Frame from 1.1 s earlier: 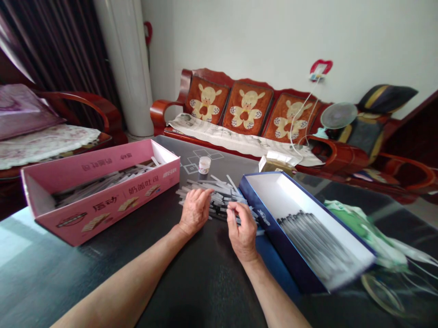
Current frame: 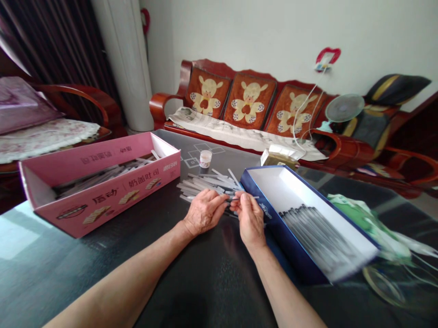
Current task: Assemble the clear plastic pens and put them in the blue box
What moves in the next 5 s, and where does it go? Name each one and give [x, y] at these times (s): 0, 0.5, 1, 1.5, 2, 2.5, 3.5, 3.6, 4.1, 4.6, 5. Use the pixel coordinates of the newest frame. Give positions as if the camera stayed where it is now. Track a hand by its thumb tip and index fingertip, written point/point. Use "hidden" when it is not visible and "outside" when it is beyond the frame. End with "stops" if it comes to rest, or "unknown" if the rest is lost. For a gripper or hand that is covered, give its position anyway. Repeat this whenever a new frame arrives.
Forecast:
thin pen ink refill: [243, 198] [233, 197] hidden hidden hidden hidden hidden hidden hidden hidden hidden
left hand: [226, 205]/[229, 197] [225, 203]/[228, 195] [219, 201]/[229, 192] [216, 199]/[225, 191] [215, 198]/[223, 189] [220, 201]/[224, 196] [221, 202]/[226, 197] [222, 202]/[226, 200] [224, 205]/[229, 203] stops
right hand: [244, 195]/[235, 194] [244, 193]/[245, 195] [260, 191]/[252, 193] [253, 217]/[248, 216] [231, 209]/[229, 209] [232, 199]/[230, 195] [228, 202]/[226, 196] [229, 202]/[226, 197] [233, 199]/[230, 208] stops

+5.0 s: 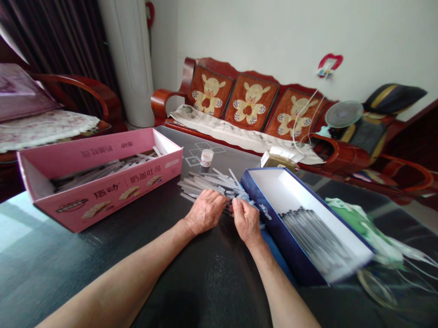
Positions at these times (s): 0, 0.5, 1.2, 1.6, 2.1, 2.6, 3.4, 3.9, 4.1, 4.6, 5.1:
clear plastic pen barrel: [228, 200] [226, 200] [222, 195] [211, 190] [219, 192] [228, 195] [228, 202] stops
small translucent pen cap: hidden hidden hidden hidden [240, 210] [242, 192] [233, 199] hidden hidden hidden hidden
left hand: [226, 205]/[228, 203] [226, 205]/[228, 204] [221, 195]/[221, 194] [216, 185]/[217, 180] [221, 195]/[222, 191] [224, 202]/[228, 195] [226, 205]/[230, 202] [225, 206]/[220, 210] [224, 206]/[221, 209] [225, 200]/[222, 195] [221, 201]/[227, 188]
right hand: [236, 200]/[231, 209] [232, 200]/[229, 209] [242, 193]/[232, 201] [212, 212]/[209, 223] [240, 212]/[237, 210] [243, 196]/[244, 190] [236, 198]/[235, 195] [233, 199]/[233, 197] [233, 198]/[234, 196] [239, 196]/[240, 195] [234, 205]/[229, 202]

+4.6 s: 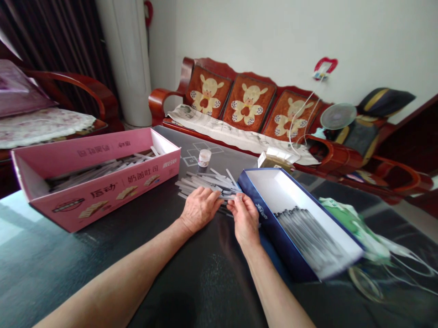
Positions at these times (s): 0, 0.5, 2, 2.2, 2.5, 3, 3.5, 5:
clear plastic pen barrel: hidden hidden [201, 204] [212, 189] [209, 192] [203, 185] [208, 186] [217, 192]
left hand: [221, 201]/[219, 195] [218, 201]/[224, 188] [188, 178]/[189, 176] [196, 178]/[195, 181] [201, 176]/[204, 178] [207, 189]/[207, 185] [209, 191]/[212, 188] [217, 197]/[219, 190]
right hand: [236, 196]/[237, 195] [230, 205]/[226, 203] [211, 208]/[210, 208] [223, 202]/[222, 202] [220, 201]/[217, 201] [217, 211]/[216, 211] [232, 198]/[228, 195] [242, 192]/[239, 189]

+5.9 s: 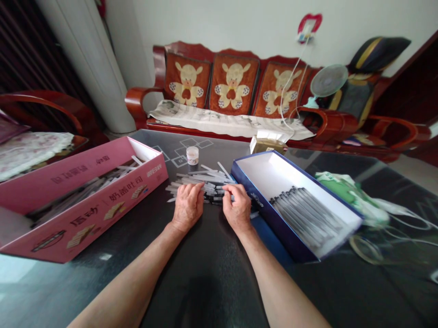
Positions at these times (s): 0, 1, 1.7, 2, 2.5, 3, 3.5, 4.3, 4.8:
clear plastic pen barrel: [205, 186] [205, 191] [208, 191] [209, 192] [208, 193] [211, 195] [212, 193] [213, 195] [212, 198]
thin pen ink refill: [220, 185] [212, 191] hidden hidden hidden hidden hidden hidden hidden
left hand: [202, 192]/[205, 185] [204, 194]/[206, 188] [208, 198]/[211, 192] [208, 198]/[211, 193] [206, 196]/[209, 192] [210, 199]/[213, 195] [211, 199]/[214, 196] [214, 199]/[213, 196] [213, 201]/[211, 210]
right hand: [229, 193]/[222, 190] [218, 196]/[215, 191] [216, 196]/[213, 192] [216, 195]/[213, 193] [214, 196]/[210, 193] [215, 194]/[213, 197] [217, 195]/[214, 197] [219, 193]/[217, 201] [218, 196]/[215, 204]

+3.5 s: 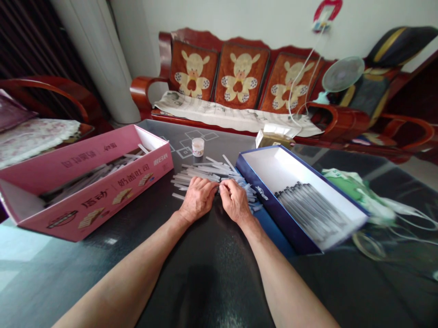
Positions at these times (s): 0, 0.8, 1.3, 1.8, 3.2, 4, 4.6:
clear plastic pen barrel: [218, 184] [219, 185] [218, 189] [219, 187] [205, 169] [201, 169] [212, 175]
left hand: [216, 190]/[219, 187] [219, 190]/[218, 187] [219, 192]/[216, 200] [220, 192]/[220, 191] [205, 175]/[207, 171] [203, 173]/[204, 170] [210, 182]/[211, 178]
right hand: [222, 186]/[219, 188] [225, 183]/[223, 192] [223, 187]/[220, 195] [223, 183]/[223, 196] [218, 196]/[214, 191] [218, 193]/[215, 187] [256, 213]/[248, 213]

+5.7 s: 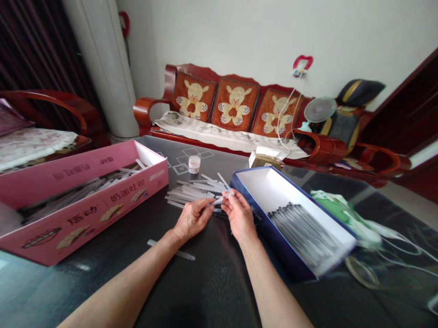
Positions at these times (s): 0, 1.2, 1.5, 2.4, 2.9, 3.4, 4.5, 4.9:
clear plastic pen barrel: [174, 251] [174, 251] [174, 251] [174, 251] [192, 218] [199, 204] [206, 202] [210, 204]
left hand: [212, 208]/[217, 202] [214, 209]/[213, 203] [216, 212]/[218, 199] [196, 196]/[199, 186] [181, 182]/[182, 181] [193, 184]/[196, 190] [209, 205]/[210, 201] [211, 207]/[214, 201]
right hand: [230, 195]/[230, 192] [220, 205]/[219, 195] [225, 212]/[219, 211] [231, 227]/[226, 228] [203, 229]/[202, 230] [222, 214]/[220, 215] [233, 206]/[230, 198] [232, 205]/[225, 203]

